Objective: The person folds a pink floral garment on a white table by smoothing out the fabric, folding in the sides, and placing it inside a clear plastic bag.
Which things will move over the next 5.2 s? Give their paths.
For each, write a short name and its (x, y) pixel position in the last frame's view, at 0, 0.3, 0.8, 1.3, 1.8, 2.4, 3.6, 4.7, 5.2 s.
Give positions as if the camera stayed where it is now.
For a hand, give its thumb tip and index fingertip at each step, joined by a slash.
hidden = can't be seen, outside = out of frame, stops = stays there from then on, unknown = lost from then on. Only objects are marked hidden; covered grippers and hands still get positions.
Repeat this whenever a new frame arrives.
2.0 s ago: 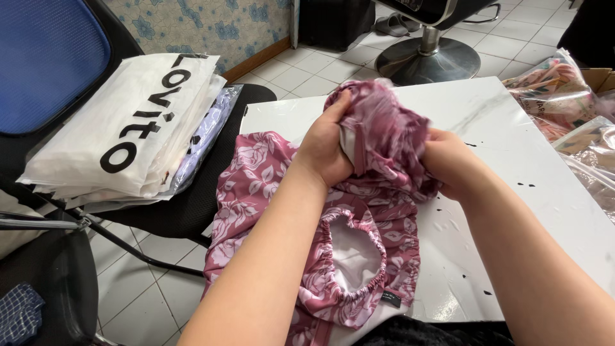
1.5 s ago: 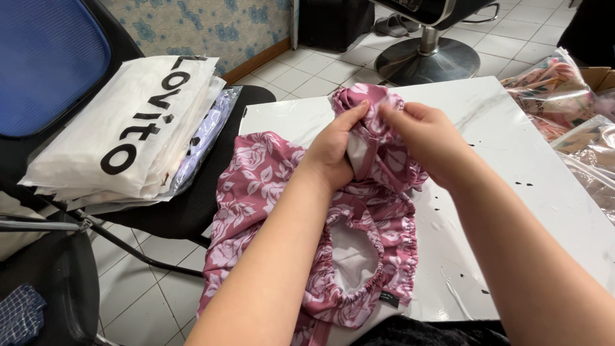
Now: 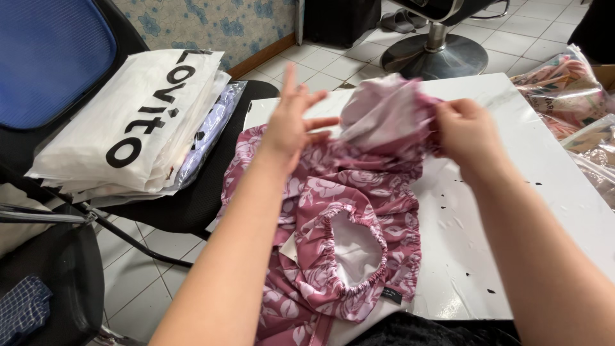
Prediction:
pink floral garment: (327, 194) (332, 192) (361, 191) (330, 192) (327, 197) (332, 193) (332, 192) (359, 151) (336, 134)
left hand: (301, 84)/(294, 64) (341, 97)/(342, 79) (383, 120)/(365, 111) (294, 114)/(308, 112) (327, 119)/(324, 126) (336, 113)/(336, 114) (331, 109)/(337, 94) (320, 121)/(299, 86) (248, 163)/(249, 154)
right hand: (435, 104)/(433, 113) (405, 127)/(407, 128) (397, 139)/(402, 124) (407, 142)/(430, 121) (438, 121)/(443, 103) (388, 149)/(397, 130) (357, 170)/(358, 134) (404, 139)/(414, 112) (342, 187)/(341, 120)

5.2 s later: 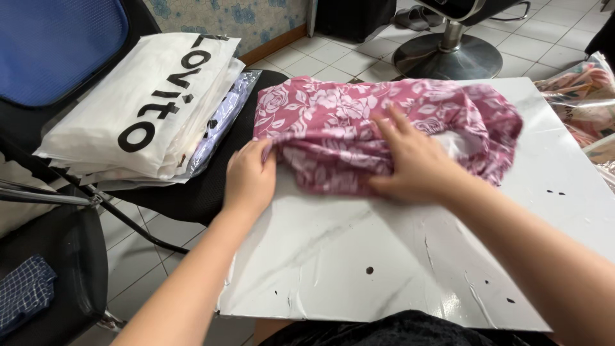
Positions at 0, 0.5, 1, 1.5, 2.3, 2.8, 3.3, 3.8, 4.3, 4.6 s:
pink floral garment: (365, 130) (387, 117) (397, 134) (391, 124) (369, 125) (375, 127) (367, 124) (367, 135) (362, 117) (365, 117)
left hand: (271, 152)/(272, 144) (325, 161)/(322, 124) (320, 167)/(325, 138) (316, 135)/(322, 136) (302, 112)/(320, 114) (344, 149)/(342, 123) (326, 134)/(330, 125) (313, 130)/(304, 107) (315, 109)/(312, 94) (356, 137)/(347, 108)
right hand: (367, 185)/(371, 115) (441, 130)/(435, 110) (432, 161)/(425, 118) (456, 145)/(458, 140) (376, 178)/(382, 147) (466, 140)/(466, 122) (522, 57)/(536, 36) (406, 145)/(413, 110) (347, 151)/(347, 138) (364, 136)/(363, 124)

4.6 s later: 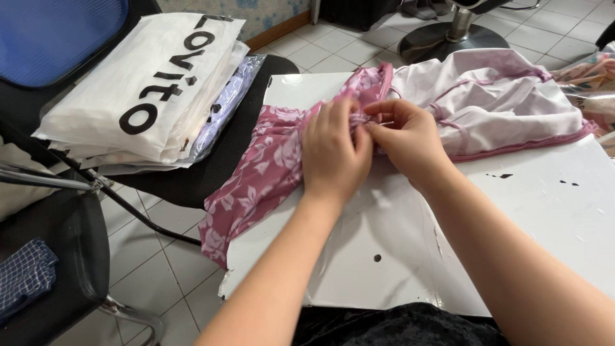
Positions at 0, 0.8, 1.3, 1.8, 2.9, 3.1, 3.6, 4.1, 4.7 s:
pink floral garment: (370, 106) (358, 114) (371, 121) (376, 117) (375, 125) (375, 125) (375, 128) (362, 117) (364, 118)
left hand: (361, 125)/(353, 96) (349, 136)/(349, 127) (357, 129)/(351, 123) (382, 140)/(372, 142) (363, 139)/(356, 144) (363, 136)/(358, 143) (363, 139)/(358, 143) (356, 130)/(354, 127) (361, 132)/(345, 109)
right hand: (368, 125)/(367, 113) (361, 123)/(360, 120) (418, 94)/(417, 95) (407, 108)/(406, 103) (435, 97)/(437, 75) (447, 110)/(446, 85) (416, 190)/(397, 163) (373, 124)/(374, 120) (388, 123)/(389, 122)

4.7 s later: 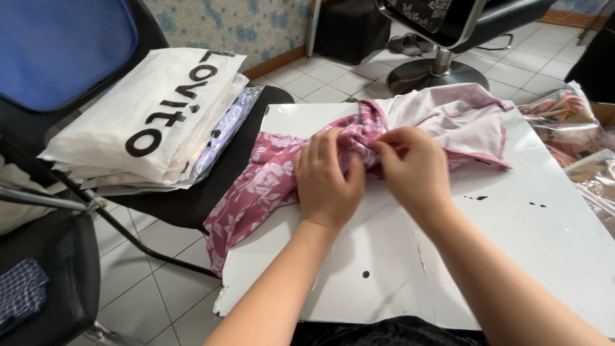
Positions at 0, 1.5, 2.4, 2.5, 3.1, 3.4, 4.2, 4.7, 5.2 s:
pink floral garment: (357, 139) (366, 130) (388, 147) (393, 140) (377, 139) (372, 140) (374, 142) (384, 110) (472, 144)
left hand: (354, 152)/(339, 132) (382, 154)/(375, 149) (387, 157)/(377, 158) (412, 167)/(390, 152) (399, 178)/(393, 170) (407, 186)/(401, 179) (360, 101)/(380, 118) (340, 59)/(366, 54) (281, 99)/(293, 99)
right hand: (379, 144)/(380, 143) (398, 154)/(399, 151) (436, 145)/(437, 140) (425, 148)/(428, 143) (436, 147)/(438, 142) (439, 148)/(442, 143) (319, 204)/(307, 209) (336, 170)/(317, 176) (491, 57)/(499, 61)

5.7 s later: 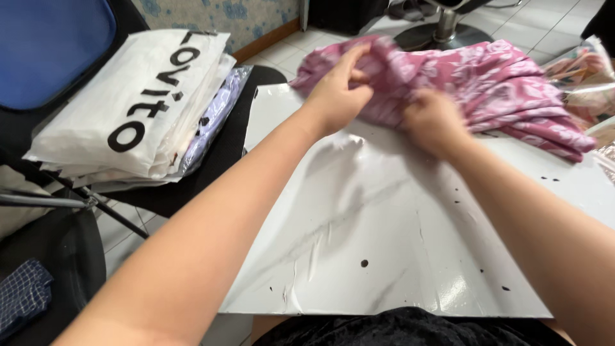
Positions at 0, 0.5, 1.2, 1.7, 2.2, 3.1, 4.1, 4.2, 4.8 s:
pink floral garment: (442, 82) (476, 93) (407, 111) (396, 104) (384, 103) (342, 105) (333, 100) (332, 101) (339, 113)
left hand: (362, 94)/(363, 54) (378, 101)/(375, 71) (271, 136)/(273, 145) (289, 117)/(282, 102) (313, 126)/(310, 122) (285, 135)/(294, 114) (267, 109)/(284, 109) (265, 109)/(281, 107) (260, 112)/(277, 108)
right hand: (407, 105)/(409, 105) (471, 106)/(476, 134) (423, 89)/(431, 91) (359, 150)/(356, 139) (453, 134)/(449, 124) (385, 107)/(382, 99) (412, 95)/(414, 98) (416, 86)/(417, 93) (416, 135)/(417, 144)

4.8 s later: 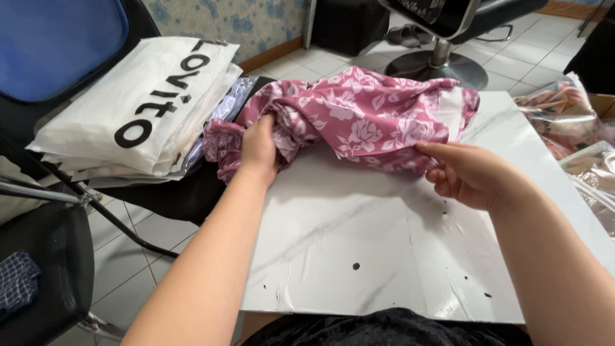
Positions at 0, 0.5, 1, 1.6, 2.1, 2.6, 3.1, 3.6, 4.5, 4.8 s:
pink floral garment: (346, 117) (356, 78) (374, 57) (387, 59) (383, 100) (364, 94) (370, 119) (394, 145) (403, 172) (403, 168)
left hand: (270, 111)/(285, 109) (360, 109)/(366, 91) (284, 54)/(284, 55) (290, 72)/(289, 58) (273, 106)/(275, 100) (291, 110)/(291, 107) (290, 150)/(292, 143) (288, 174)/(301, 146) (251, 201)/(261, 174) (274, 109)/(267, 86)
right hand: (419, 142)/(419, 151) (385, 113)/(376, 121) (506, 39)/(494, 44) (539, 68)/(541, 54) (550, 125)/(550, 102) (390, 119)/(401, 106) (436, 154)/(441, 154) (435, 142)/(448, 116) (467, 163)/(494, 159) (429, 120)/(442, 97)

